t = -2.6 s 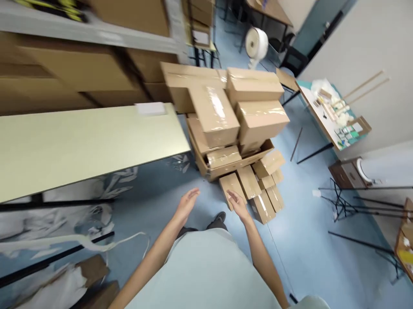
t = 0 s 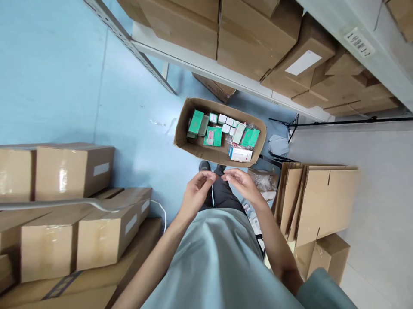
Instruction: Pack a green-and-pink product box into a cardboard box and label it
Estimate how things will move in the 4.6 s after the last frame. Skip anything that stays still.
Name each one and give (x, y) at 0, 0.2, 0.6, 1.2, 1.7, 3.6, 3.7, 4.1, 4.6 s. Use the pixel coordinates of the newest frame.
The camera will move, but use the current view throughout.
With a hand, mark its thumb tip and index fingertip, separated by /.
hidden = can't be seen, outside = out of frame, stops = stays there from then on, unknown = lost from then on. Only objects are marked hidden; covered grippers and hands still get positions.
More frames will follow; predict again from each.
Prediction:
green-and-pink product box: (213, 118) (213, 118) (213, 118) (213, 118) (208, 118) (249, 241) (252, 258) outside outside
left hand: (216, 176)/(214, 179) (219, 168)/(218, 170) (224, 158)/(222, 161) (208, 134)/(207, 135) (204, 125)/(204, 125) unknown
right hand: (225, 176)/(221, 174) (226, 164)/(223, 163) (229, 154)/(229, 150) (215, 136)/(214, 132) (204, 121)/(204, 114) (258, 281)/(281, 265) (262, 304)/(284, 290) outside outside

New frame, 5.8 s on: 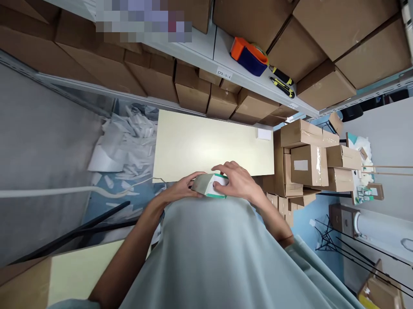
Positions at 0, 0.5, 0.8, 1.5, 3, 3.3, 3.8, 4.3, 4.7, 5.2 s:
green-and-pink product box: (210, 185) (219, 172) (217, 156) (219, 156) (217, 157) (218, 161) (215, 164) (215, 165) (215, 153) (214, 145)
left hand: (203, 195)/(209, 176) (207, 168)/(212, 159) (216, 145)/(209, 149) (223, 153)/(219, 148) (211, 159)/(212, 154) (212, 162)/(212, 157) (211, 164)/(210, 159) (213, 171)/(220, 154) (213, 154)/(205, 141) (195, 140)/(196, 140)
right hand: (215, 183)/(211, 174) (225, 164)/(222, 161) (226, 153)/(225, 153) (229, 156)/(225, 152) (221, 157)/(221, 158) (223, 160)/(223, 157) (220, 166)/(221, 161) (219, 162)/(218, 158) (231, 152)/(230, 145) (232, 135)/(227, 124)

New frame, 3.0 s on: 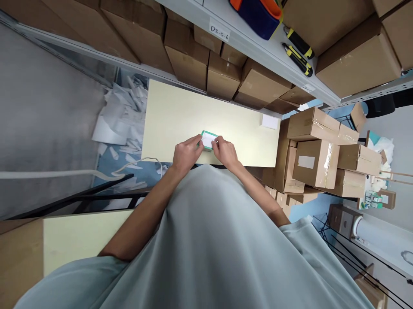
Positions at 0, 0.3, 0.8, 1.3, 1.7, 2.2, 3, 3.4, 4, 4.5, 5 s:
green-and-pink product box: (209, 142) (209, 146) (206, 149) (206, 150) (206, 137) (201, 127) (213, 129) (208, 140) (214, 139) (215, 133) (204, 133)
left hand: (201, 143)/(203, 138) (202, 147)/(203, 141) (200, 149)/(200, 143) (203, 158)/(213, 139) (201, 138)/(195, 122) (177, 118)/(183, 118) (201, 141)/(202, 127) (193, 144)/(201, 144) (212, 151)/(209, 145) (204, 149)/(203, 136) (193, 149)/(198, 140)
right hand: (213, 142)/(214, 143) (214, 146)/(217, 142) (210, 152)/(213, 147) (210, 148)/(211, 143) (224, 137)/(227, 130) (222, 116)/(221, 103) (220, 113)/(221, 103) (227, 115)/(215, 109) (217, 115)/(218, 114) (221, 119)/(222, 110) (218, 118)/(215, 108)

